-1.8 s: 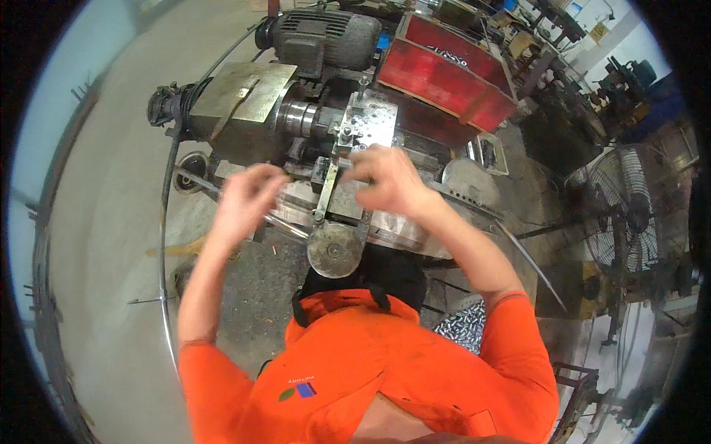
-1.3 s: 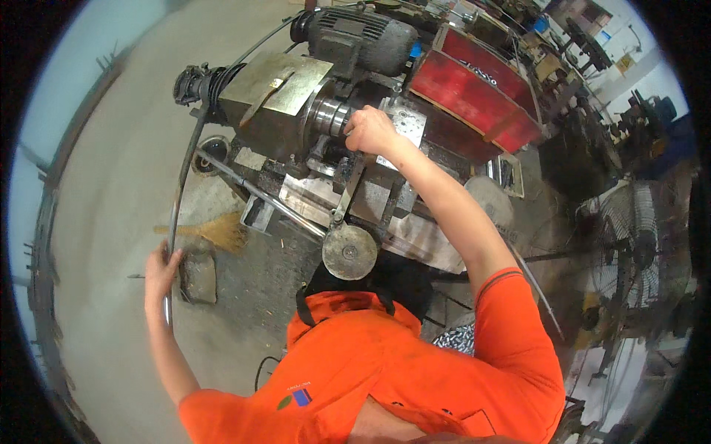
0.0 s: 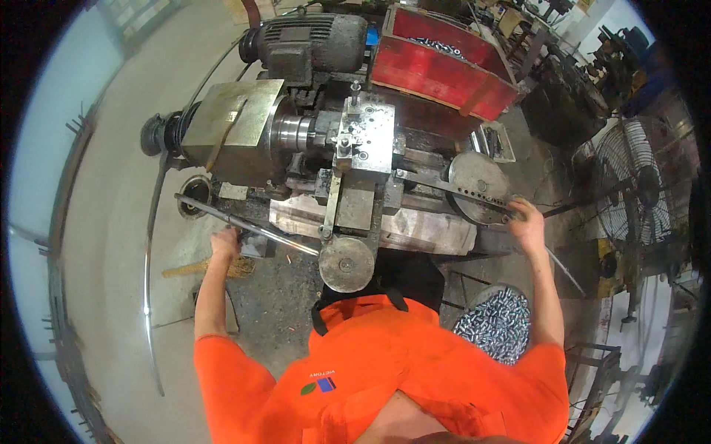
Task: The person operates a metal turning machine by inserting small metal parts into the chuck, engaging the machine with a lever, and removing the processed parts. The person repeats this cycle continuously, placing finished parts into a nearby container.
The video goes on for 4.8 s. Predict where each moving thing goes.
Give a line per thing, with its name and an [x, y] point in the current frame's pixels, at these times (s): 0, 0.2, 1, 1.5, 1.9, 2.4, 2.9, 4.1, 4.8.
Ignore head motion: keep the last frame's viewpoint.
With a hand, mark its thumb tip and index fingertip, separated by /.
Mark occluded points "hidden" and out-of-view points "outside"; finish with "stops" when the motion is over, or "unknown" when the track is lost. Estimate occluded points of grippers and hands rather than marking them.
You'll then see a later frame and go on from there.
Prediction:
long curved steel clamping lever: [148, 253] [148, 253] [148, 253] [148, 253] [148, 253] [148, 253] [148, 253] [169, 260] [290, 226]
steel feed lever on large disc: [552, 255] [544, 247] [483, 289] [531, 261] [548, 254] stops
steel cross-slide lever on small disc: [247, 224] [247, 224] [236, 225] [237, 226] [243, 226] [243, 226] [243, 226] [243, 226] [261, 238]
short dark switch lever: [235, 231] [236, 238] hidden hidden [232, 238] [244, 243] hidden hidden hidden
small metal part: [319, 135] [319, 135] [319, 135] [319, 135] [319, 135] [319, 135] [319, 135] [376, 94] hidden
left hand: [237, 245]/[233, 238] [224, 236]/[217, 229] [211, 202]/[215, 208] [215, 202]/[221, 210] [237, 242]/[226, 236] [255, 246]/[242, 244] [178, 238]/[171, 229] [184, 286]/[175, 287] [266, 209]/[264, 207]
right hand: [512, 223]/[513, 206] [538, 255]/[545, 241] [471, 324]/[469, 317] [533, 280]/[543, 270] [508, 276]/[526, 256] [487, 281]/[489, 267] [380, 155]/[370, 132] [381, 110]/[385, 102] [528, 274]/[526, 264]

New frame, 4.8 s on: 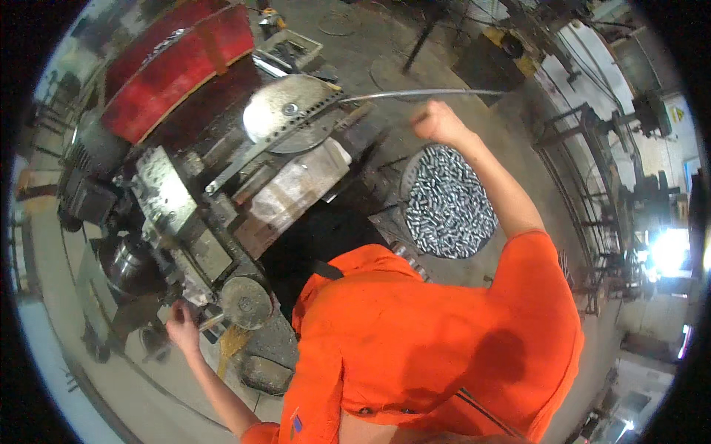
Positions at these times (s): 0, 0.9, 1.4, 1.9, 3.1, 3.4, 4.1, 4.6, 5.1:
long curved steel clamping lever: [131, 375] [131, 375] [131, 375] [131, 375] [131, 375] [131, 375] [178, 429] [177, 410] [177, 410]
steel cross-slide lever on small disc: [207, 324] [203, 328] [203, 324] [181, 341] stops
small metal part: hidden hidden hidden [258, 230] [180, 257] [171, 250] [156, 237] [147, 229] [147, 229]
left hand: [186, 306]/[184, 304] [179, 308]/[178, 307] [180, 307]/[178, 304] [235, 239]/[257, 239] [181, 314]/[177, 306] [188, 417]/[177, 415] [196, 434]/[194, 434] [212, 339]/[206, 342] [201, 340]/[194, 342]
right hand: [421, 130]/[411, 121] [428, 187]/[426, 180] [428, 184]/[430, 179] [315, 243]/[271, 240] [213, 262]/[192, 258] [158, 233]/[155, 229] [154, 236]/[155, 228] [192, 214]/[167, 212] [426, 102]/[416, 83]

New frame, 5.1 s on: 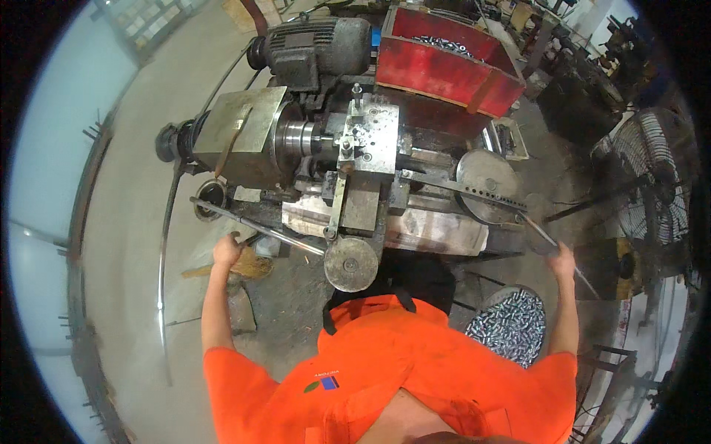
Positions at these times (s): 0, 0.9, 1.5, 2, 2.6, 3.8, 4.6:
long curved steel clamping lever: [163, 249] [163, 249] [163, 249] [163, 249] [163, 249] [185, 265] [191, 254]
steel feed lever on large disc: [560, 251] [494, 290] [563, 257] stops
short dark switch lever: [246, 241] hidden hidden [260, 240] [263, 246] hidden hidden
small metal part: [327, 138] [327, 138] [327, 138] [327, 138] [327, 138] hidden [462, 35]
left hand: [248, 239]/[240, 234] [235, 208]/[236, 207] [241, 207]/[245, 211] [269, 241]/[255, 241] [271, 252]/[260, 247] [185, 258]/[184, 275] [204, 273]/[185, 272]
right hand: [554, 259]/[560, 241] [481, 329]/[479, 323] [559, 265]/[574, 249] [499, 291]/[509, 272] [498, 253]/[498, 235] [336, 147]/[335, 143] [450, 95]/[443, 62]

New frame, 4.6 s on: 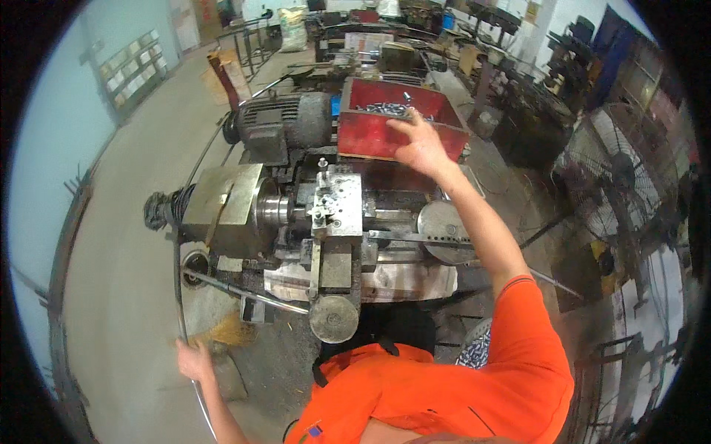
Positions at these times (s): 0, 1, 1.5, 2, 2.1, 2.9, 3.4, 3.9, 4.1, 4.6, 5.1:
long curved steel clamping lever: [181, 322] [184, 289] [184, 289] [184, 289] [184, 289] [184, 289] [184, 289] [184, 289] [184, 338] [147, 321] [157, 318]
steel cross-slide lever on small disc: [242, 292] [261, 305] [261, 305] [262, 304] [263, 304] [243, 295] stops
small metal part: hidden hidden hidden hidden hidden [385, 289] [347, 283] [297, 208] [293, 211] [306, 212] [300, 210]
left hand: [196, 340]/[177, 338] [264, 276]/[258, 274] [265, 274]/[259, 273] [264, 273]/[258, 272] [265, 273]/[258, 272] [381, 286]/[388, 297] [336, 286]/[332, 280] [189, 359]/[178, 348] [201, 365]/[191, 363] [144, 352]/[141, 349] [244, 316]/[235, 310]
right hand: [402, 154]/[393, 125] [491, 326]/[492, 326] [483, 325]/[487, 323] [480, 325]/[483, 323] [479, 324]/[480, 325] [400, 314]/[386, 300] [368, 303]/[354, 292] [308, 222]/[303, 216] [305, 223]/[294, 215] [312, 225]/[302, 216] [400, 237]/[387, 217]

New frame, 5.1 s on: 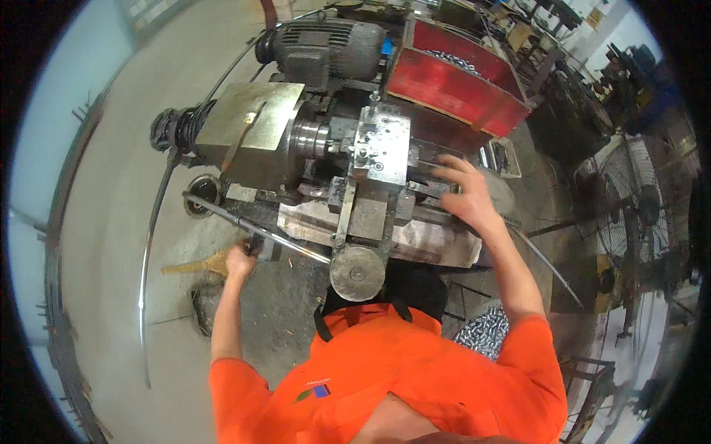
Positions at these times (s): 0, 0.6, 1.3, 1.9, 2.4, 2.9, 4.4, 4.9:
long curved steel clamping lever: [148, 242] [148, 242] [148, 242] [148, 242] [148, 242] [148, 242] [142, 260] [181, 256]
steel feed lever on large disc: [550, 264] [547, 266] [485, 300] [538, 276] [549, 277] stops
left hand: [247, 251]/[239, 243] [211, 218]/[208, 220] [217, 204]/[213, 202] [225, 203]/[225, 209] [260, 245]/[245, 243] [259, 253]/[247, 248] [141, 283]/[138, 283] [192, 301]/[184, 305]
right hand: [446, 197]/[437, 173] [544, 277]/[551, 268] [472, 336]/[468, 328] [538, 289]/[546, 283] [482, 310]/[488, 297] [441, 315]/[444, 299] [339, 157]/[337, 154] [360, 141]/[364, 135]

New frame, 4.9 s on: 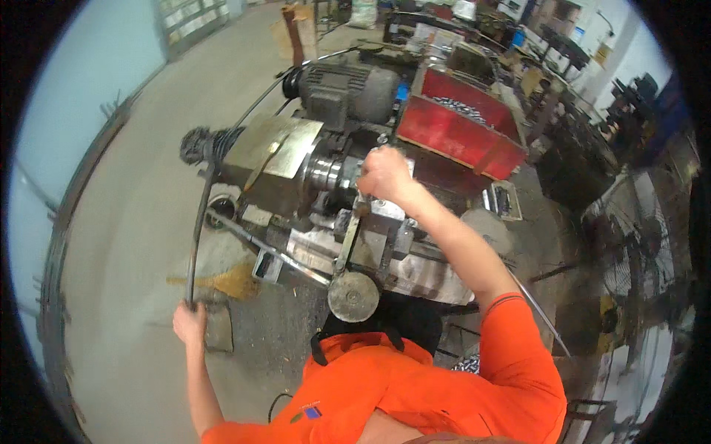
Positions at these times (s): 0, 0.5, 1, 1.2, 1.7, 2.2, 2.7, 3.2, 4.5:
steel cross-slide lever on small disc: [267, 249] [267, 249] [275, 264] [275, 264] [279, 264] [265, 246] stops
small metal part: hidden hidden hidden hidden [488, 344] [427, 273] [380, 238] [347, 178] [345, 179]
left hand: [197, 303]/[189, 306] [288, 246]/[286, 232] [290, 234]/[284, 234] [289, 233]/[283, 231] [289, 235]/[285, 235] [425, 275]/[410, 268] [372, 241]/[366, 248] [180, 292]/[175, 282] [254, 268]/[251, 262]
right hand: [369, 178]/[373, 173] [501, 218]/[502, 195] [481, 363]/[483, 357] [475, 357]/[479, 355] [480, 351]/[485, 344] [433, 309]/[426, 283] [394, 271]/[378, 252] [356, 195]/[348, 186] [493, 265]/[492, 248]

